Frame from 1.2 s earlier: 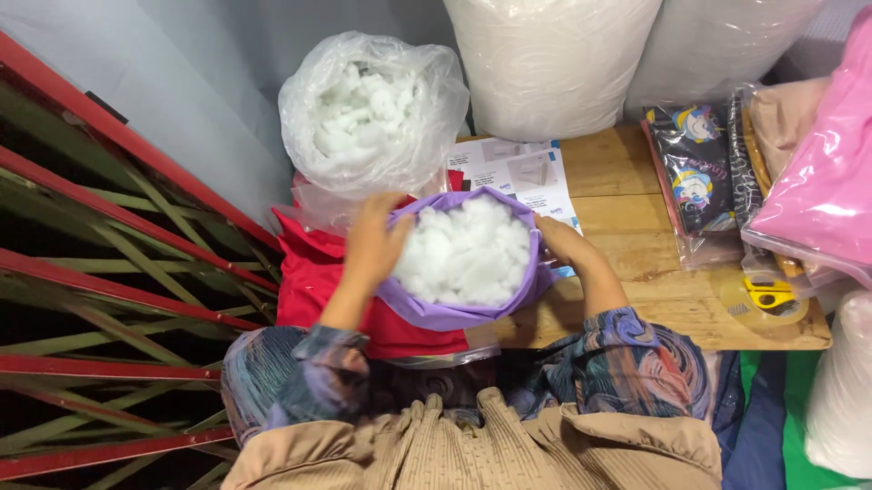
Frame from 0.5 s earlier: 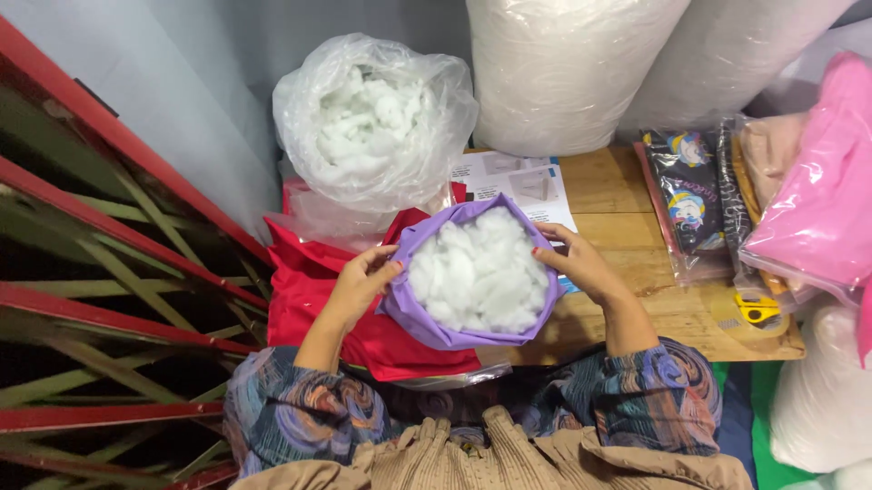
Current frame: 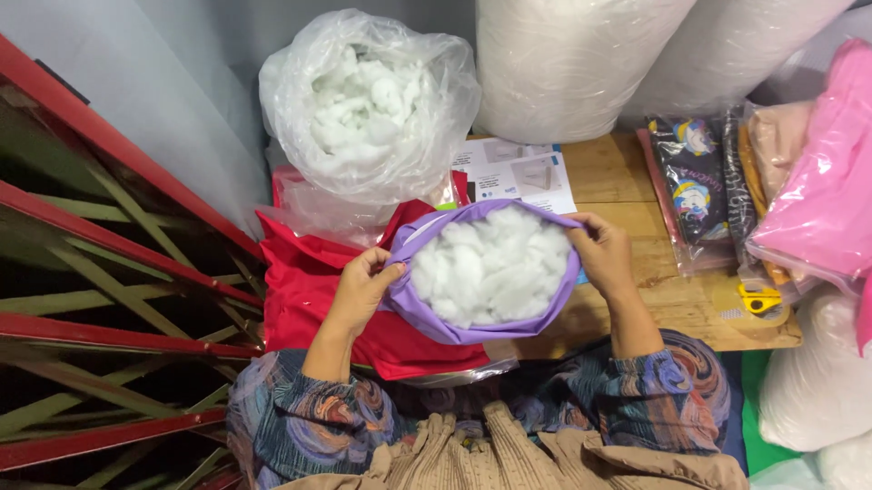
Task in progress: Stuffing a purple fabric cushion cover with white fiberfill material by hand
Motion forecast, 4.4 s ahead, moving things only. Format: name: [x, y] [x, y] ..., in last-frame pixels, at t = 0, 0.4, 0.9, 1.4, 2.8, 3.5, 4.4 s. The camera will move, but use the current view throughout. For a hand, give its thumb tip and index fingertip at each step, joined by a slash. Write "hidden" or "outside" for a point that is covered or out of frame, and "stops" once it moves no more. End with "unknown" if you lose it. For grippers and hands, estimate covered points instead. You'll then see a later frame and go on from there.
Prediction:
purple cushion cover with white fiberfill: [484, 271] [489, 259] [485, 256] [474, 249] [476, 246] [462, 257] [466, 262]
left hand: [404, 269]/[399, 268] [406, 259]/[402, 259] [397, 269]/[399, 256] [397, 261]/[405, 257] [468, 282]/[472, 238] [432, 277]/[426, 248] [522, 292]/[515, 268]
right hand: [568, 231]/[560, 217] [566, 230]/[561, 199] [438, 289]/[428, 267] [502, 260]/[491, 232] [499, 292]/[477, 234] [480, 279]/[470, 242] [534, 240]/[537, 238]

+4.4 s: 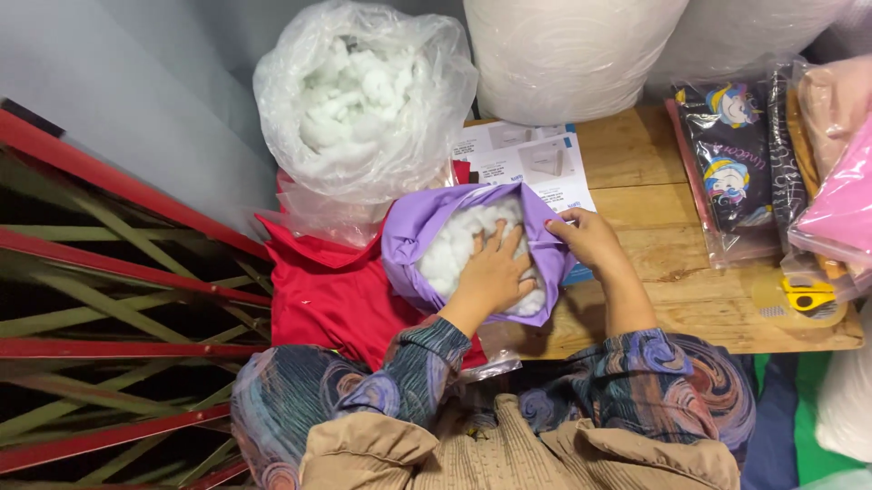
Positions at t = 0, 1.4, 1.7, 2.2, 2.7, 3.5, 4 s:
purple cushion cover with white fiberfill: [476, 253] [492, 248] [477, 245] [449, 235] [459, 229] [461, 228] [464, 239]
left hand: [533, 283]/[527, 258] [422, 274]/[398, 216] [381, 254]/[379, 230] [366, 240]/[363, 215] [354, 229]/[343, 207] [344, 223]/[333, 209] [354, 238]/[347, 212]
right hand: [547, 227]/[552, 224] [458, 280]/[451, 243] [481, 274]/[497, 257] [467, 328]/[457, 286] [564, 223]/[553, 213] [552, 227]/[546, 219] [590, 199]/[579, 189]

